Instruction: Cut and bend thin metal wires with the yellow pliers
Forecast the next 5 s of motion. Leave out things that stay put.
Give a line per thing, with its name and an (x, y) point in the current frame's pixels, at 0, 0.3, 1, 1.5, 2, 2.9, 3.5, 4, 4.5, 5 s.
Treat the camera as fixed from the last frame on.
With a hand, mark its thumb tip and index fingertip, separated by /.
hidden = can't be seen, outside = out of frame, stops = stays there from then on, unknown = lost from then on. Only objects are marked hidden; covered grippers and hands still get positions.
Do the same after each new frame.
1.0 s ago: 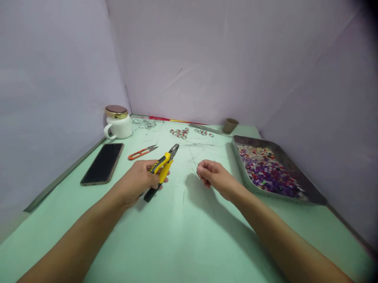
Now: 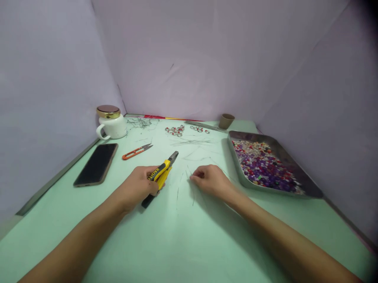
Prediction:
yellow and black pliers: (164, 170) (161, 172) (171, 176) (172, 174) (175, 176) (172, 176) (177, 179) (179, 181) (177, 178) (178, 177)
thin metal wire: (190, 177) (194, 171) (203, 159) (203, 160) (201, 162) (195, 171) (197, 172) (200, 171) (199, 173) (201, 169)
left hand: (155, 192)/(162, 186) (154, 193)/(162, 186) (161, 201)/(168, 190) (162, 200)/(171, 189) (161, 204)/(178, 187) (158, 197)/(169, 191) (157, 198)/(178, 177) (161, 205)/(184, 189) (160, 202)/(174, 194) (160, 203)/(175, 195)
right hand: (194, 177)/(195, 181) (192, 177)/(191, 178) (211, 164)/(215, 167) (215, 162)/(219, 167) (210, 172)/(210, 175) (200, 174)/(196, 174) (199, 174)/(197, 181) (201, 172)/(200, 179) (204, 173)/(203, 179) (208, 177)/(209, 177)

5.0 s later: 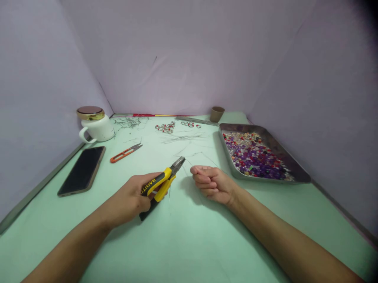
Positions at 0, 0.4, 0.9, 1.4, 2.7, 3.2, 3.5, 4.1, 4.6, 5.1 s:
yellow and black pliers: (166, 177) (165, 177) (165, 178) (164, 179) (165, 181) (166, 179) (165, 178) (165, 185) (149, 171) (162, 181)
left hand: (147, 206)/(163, 195) (147, 206)/(163, 196) (148, 205)/(162, 197) (149, 210)/(162, 198) (146, 213)/(162, 200) (149, 207)/(161, 198) (146, 205)/(165, 194) (151, 214)/(164, 202) (136, 201)/(154, 181) (147, 211)/(165, 198)
right hand: (197, 174)/(198, 173) (196, 173)/(199, 173) (194, 174)/(197, 175) (193, 173)/(196, 176) (191, 170)/(190, 175) (192, 170)/(191, 175) (192, 170)/(192, 175) (189, 175)/(190, 182) (192, 172)/(192, 178) (192, 172)/(193, 179)

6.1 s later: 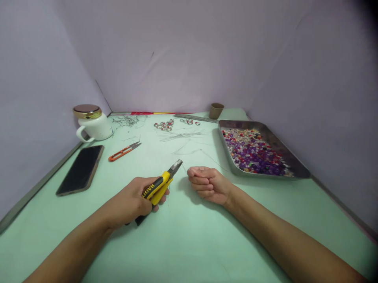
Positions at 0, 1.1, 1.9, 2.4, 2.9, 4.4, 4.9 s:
left hand: (149, 210)/(166, 196) (150, 211)/(166, 198) (144, 195)/(163, 168) (146, 222)/(168, 201) unknown
right hand: (194, 175)/(195, 176) (193, 174)/(195, 175) (188, 173)/(190, 177) (192, 169)/(194, 174) (190, 173)/(191, 177) (189, 174)/(185, 177) (189, 174)/(186, 181)

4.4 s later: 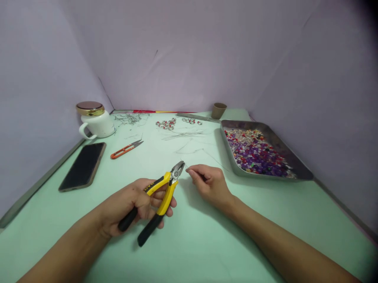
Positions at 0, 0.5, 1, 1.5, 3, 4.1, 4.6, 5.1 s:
left hand: (145, 222)/(169, 198) (149, 204)/(162, 192) (151, 214)/(167, 200) (149, 210)/(164, 198) (144, 210)/(164, 201) (148, 198)/(163, 168) (153, 216)/(170, 196) (151, 219)/(172, 198)
right hand: (191, 173)/(187, 176) (191, 173)/(189, 180) (190, 169)/(189, 174) (189, 171)/(189, 177) (192, 172)/(192, 177) (189, 171)/(189, 176) (193, 167)/(193, 172) (192, 172)/(192, 177)

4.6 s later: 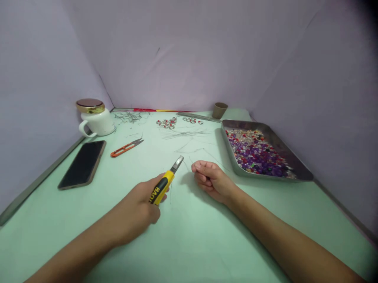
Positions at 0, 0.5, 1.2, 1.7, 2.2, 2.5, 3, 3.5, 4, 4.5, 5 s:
left hand: (154, 215)/(171, 195) (153, 218)/(174, 197) (153, 220)/(172, 198) (151, 221)/(163, 201) (151, 219)/(166, 205) (151, 210)/(164, 203) (151, 214)/(164, 202) (150, 206)/(164, 197) (148, 209)/(163, 199) (149, 209)/(162, 199) (150, 208)/(166, 198)
right hand: (194, 166)/(194, 171) (193, 171)/(193, 176) (192, 171)/(188, 177) (194, 174)/(190, 179) (196, 176)/(191, 180) (196, 176)/(191, 181) (191, 172)/(188, 177) (190, 174)/(190, 182) (190, 171)/(188, 176) (193, 172)/(194, 176) (197, 172)/(201, 172)

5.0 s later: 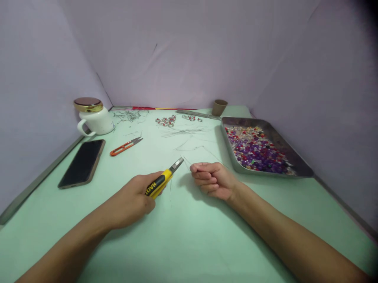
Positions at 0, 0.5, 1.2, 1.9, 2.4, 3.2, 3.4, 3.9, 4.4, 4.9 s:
yellow and black pliers: (165, 177) (165, 176) (165, 176) (164, 176) (165, 175) (168, 179) (169, 179) (169, 181) (169, 182) (151, 165)
left hand: (149, 206)/(165, 196) (148, 204)/(164, 195) (147, 201)/(171, 182) (146, 199)/(170, 179) (148, 187)/(163, 166) (153, 217)/(177, 197) (153, 219)/(179, 198) (155, 219)/(175, 201) (158, 215)/(167, 203) (149, 178)/(151, 167)
right hand: (196, 169)/(200, 170) (196, 171)/(199, 171) (195, 171)/(199, 172) (196, 170)/(198, 171) (189, 170)/(190, 173) (192, 167)/(192, 173) (193, 169)/(194, 174) (194, 173)/(194, 175) (193, 172)/(194, 176) (190, 167)/(186, 173)

